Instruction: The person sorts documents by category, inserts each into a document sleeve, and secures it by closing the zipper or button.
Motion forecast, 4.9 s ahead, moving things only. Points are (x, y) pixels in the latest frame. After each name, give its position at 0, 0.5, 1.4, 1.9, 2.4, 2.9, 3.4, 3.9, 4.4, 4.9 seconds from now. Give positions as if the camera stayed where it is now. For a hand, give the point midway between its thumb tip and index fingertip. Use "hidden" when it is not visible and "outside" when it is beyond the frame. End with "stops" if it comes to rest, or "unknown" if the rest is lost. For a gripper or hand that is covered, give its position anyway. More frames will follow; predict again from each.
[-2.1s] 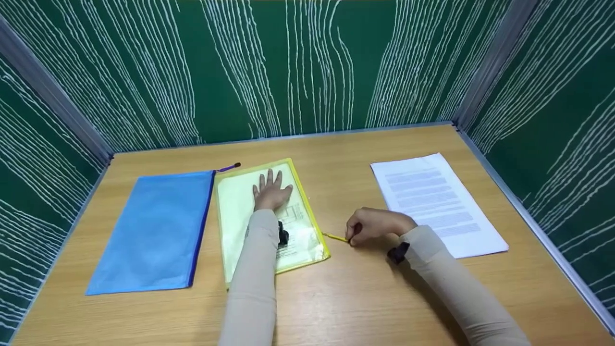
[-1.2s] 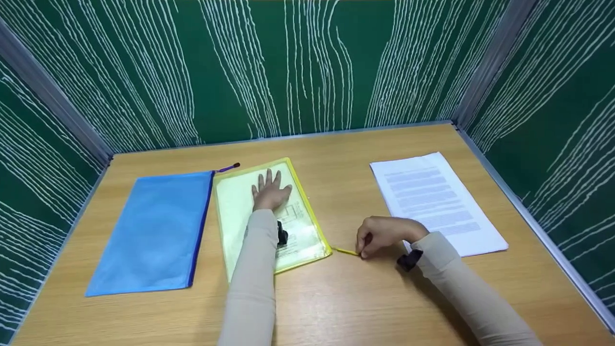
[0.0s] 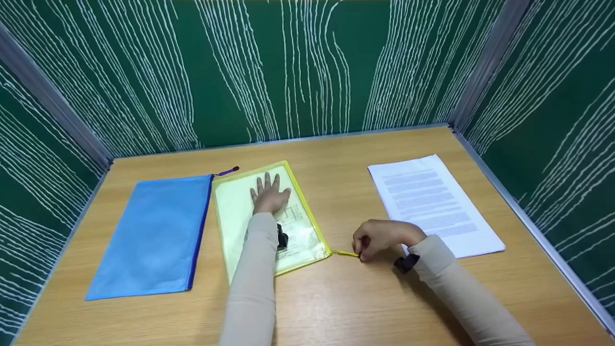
yellow zip document sleeve: (281, 218) (279, 218) (269, 220) (269, 220) (269, 220) (270, 220) (273, 218) (292, 215) (316, 212) (334, 211)
right hand: (373, 256) (372, 256) (357, 241) (342, 217) (330, 211) (323, 223) (326, 219) (346, 214) (370, 212) (387, 212)

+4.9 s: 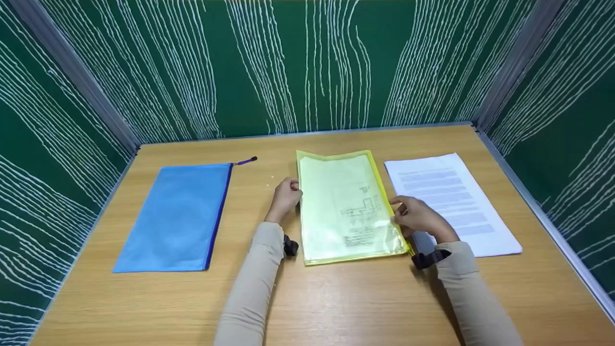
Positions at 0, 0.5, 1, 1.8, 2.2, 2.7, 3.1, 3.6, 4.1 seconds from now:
left hand: (312, 184) (314, 191) (318, 194) (300, 181) (273, 181) (240, 187) (232, 193) stops
right hand: (402, 209) (410, 211) (410, 212) (418, 193) (440, 185) (463, 187) (473, 192) (484, 196) (494, 192)

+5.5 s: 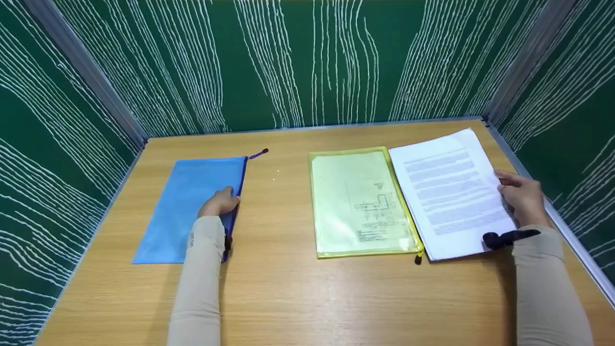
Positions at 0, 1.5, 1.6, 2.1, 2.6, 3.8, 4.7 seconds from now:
blue zip document sleeve: (191, 209) (235, 206) (237, 207) (245, 205) (252, 205) (260, 206) (259, 207)
white printed text document: (452, 195) (410, 196) (407, 195) (392, 193) (376, 193) (351, 195) (345, 196)
left hand: (248, 189) (286, 188) (288, 188) (297, 186) (304, 185) (311, 184) (311, 185)
right hand: (510, 179) (460, 182) (457, 182) (442, 182) (426, 182) (400, 182) (399, 188)

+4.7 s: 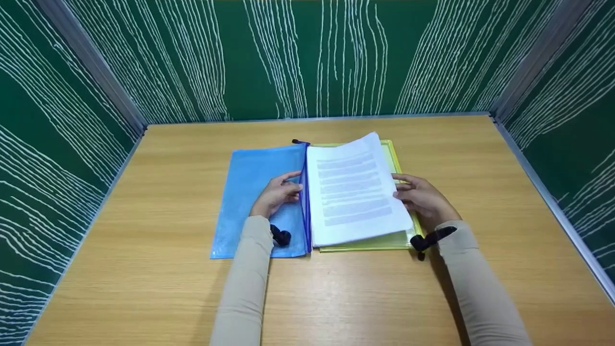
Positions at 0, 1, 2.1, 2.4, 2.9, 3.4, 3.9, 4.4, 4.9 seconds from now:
white printed text document: (354, 190) (352, 191) (349, 190) (347, 191) (341, 192) (336, 192) (332, 193) (329, 193) (325, 193)
right hand: (404, 183) (402, 183) (400, 182) (399, 184) (391, 184) (386, 186) (379, 186) (373, 187) (366, 188)

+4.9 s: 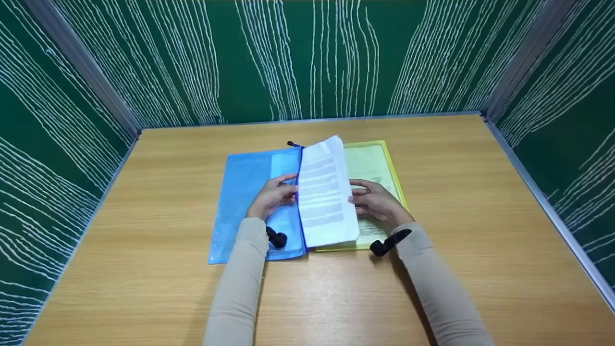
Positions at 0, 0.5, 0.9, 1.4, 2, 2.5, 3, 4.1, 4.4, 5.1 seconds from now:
left hand: (310, 179) (311, 180) (312, 180) (313, 180) (313, 179) (316, 180) (316, 180) (317, 179) (320, 181) (322, 184)
right hand: (360, 188) (351, 189) (346, 190) (341, 191) (333, 193) (327, 194) (324, 195) (321, 196) (322, 197) (327, 198)

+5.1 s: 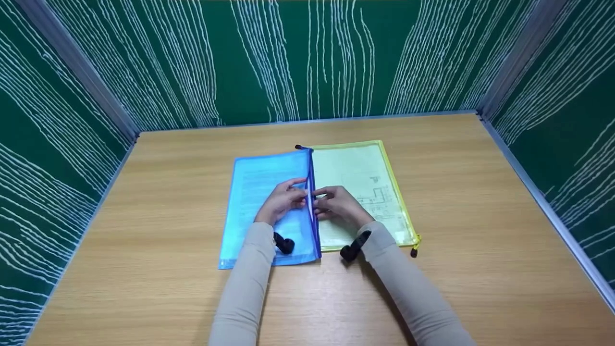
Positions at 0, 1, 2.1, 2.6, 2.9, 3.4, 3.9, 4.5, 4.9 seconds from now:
blue zip document sleeve: (269, 205) (276, 208) (280, 208) hidden hidden hidden (282, 218) stops
left hand: (320, 184) (318, 175) (316, 167) unknown
right hand: (325, 197) (343, 182) (344, 164) (339, 161) (337, 158) (333, 157) (322, 151) (313, 153) (315, 150)

